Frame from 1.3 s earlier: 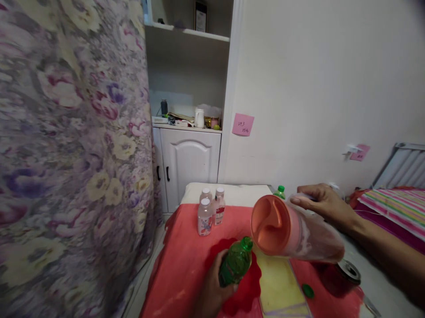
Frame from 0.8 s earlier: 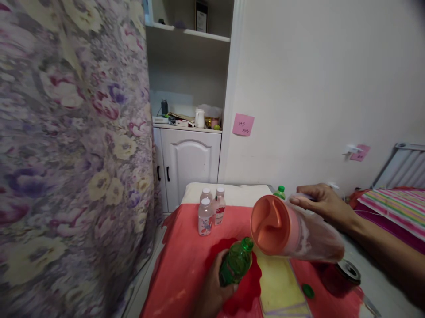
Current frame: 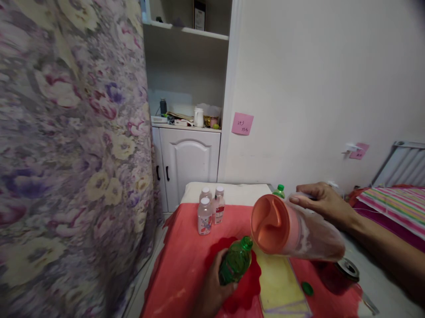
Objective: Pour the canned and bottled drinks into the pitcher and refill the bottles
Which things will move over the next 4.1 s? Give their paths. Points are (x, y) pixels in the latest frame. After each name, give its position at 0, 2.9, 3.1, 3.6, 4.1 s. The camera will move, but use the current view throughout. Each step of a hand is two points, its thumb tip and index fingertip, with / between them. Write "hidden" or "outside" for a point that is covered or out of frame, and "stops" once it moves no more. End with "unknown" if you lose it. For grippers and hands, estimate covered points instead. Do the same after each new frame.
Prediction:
clear pitcher with orange lid: (295, 231) (294, 235) (291, 237) (283, 246) (281, 237)
green plastic bottle: (236, 261) hidden (234, 261) (234, 261) (227, 257)
right hand: (289, 198)/(309, 209) (287, 201)/(306, 212) (290, 202)/(306, 215) (300, 213)/(311, 230) (310, 223)/(311, 240)

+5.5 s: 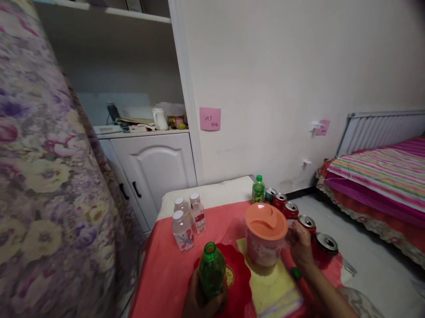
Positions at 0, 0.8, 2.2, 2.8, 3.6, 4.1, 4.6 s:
clear pitcher with orange lid: (265, 236) (263, 254) stops
green plastic bottle: (212, 272) (212, 274) (217, 286) stops
green bottle cap: (296, 274) (296, 273) (226, 255) (219, 258) (217, 252) stops
left hand: (219, 293)/(209, 264) (221, 295)/(208, 264) (224, 317)/(214, 268) (223, 317)/(214, 266) (222, 315)/(213, 266) (222, 316)/(213, 267) outside/(214, 266)
right hand: (291, 222)/(288, 231) (298, 276)/(290, 262) (226, 267)/(222, 251) (226, 262)/(201, 268) (216, 271)/(216, 258) (218, 262)/(202, 253) (219, 269)/(213, 256)

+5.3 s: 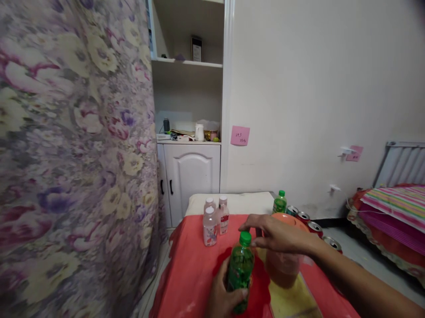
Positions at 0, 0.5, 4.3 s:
green plastic bottle: (240, 270) (241, 271) (268, 208)
green bottle cap: (245, 238) (247, 237) (270, 190)
right hand: (251, 248)/(241, 233) (248, 247)/(246, 235) (266, 194)/(266, 190)

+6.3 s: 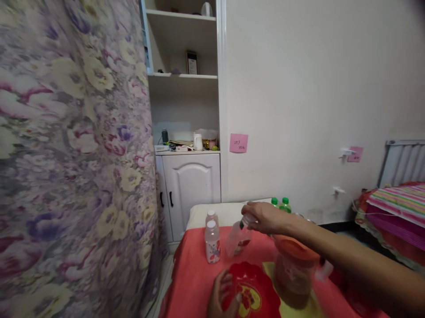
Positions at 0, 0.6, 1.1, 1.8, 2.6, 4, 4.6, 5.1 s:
clear bottle with red label: (238, 238) (248, 292) (250, 294) (251, 295) (253, 296) (252, 295) (245, 288) (235, 279)
white bottle cap: (249, 217) (272, 278) (290, 298) (291, 297) (294, 297) (295, 294) (314, 307) (346, 311)
left hand: (241, 291)/(230, 270) (248, 315)/(239, 279) (238, 309)/(241, 284) (238, 307)/(241, 277) (241, 309)/(244, 278) (246, 309)/(245, 278) (255, 303)/(241, 272) (252, 293)/(234, 266)
right hand: (250, 227)/(243, 218) (283, 307)/(273, 267) (297, 310)/(289, 288) (296, 316)/(287, 280) (297, 311)/(287, 281) (295, 307)/(286, 275) (318, 308)/(303, 298) (347, 303)/outside

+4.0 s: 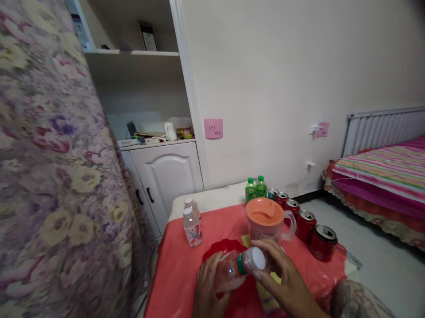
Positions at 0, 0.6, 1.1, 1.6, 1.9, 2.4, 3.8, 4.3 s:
clear bottle with red label: (232, 269) (224, 265) (216, 259) (218, 256) (217, 258) (218, 258) hidden (222, 261)
white bottle cap: (256, 260) (274, 267) (304, 263) (302, 262) (301, 267) stops
left hand: (222, 283)/(219, 257) (227, 276)/(215, 252) (222, 268)/(209, 248) stops
right hand: (255, 271)/(250, 245) (277, 267)/(268, 262) (306, 257)/(306, 271) (305, 258)/(300, 258) (308, 262)/(302, 257) (304, 244)/(302, 235) (289, 216)/(295, 230) (293, 216)/(299, 232)

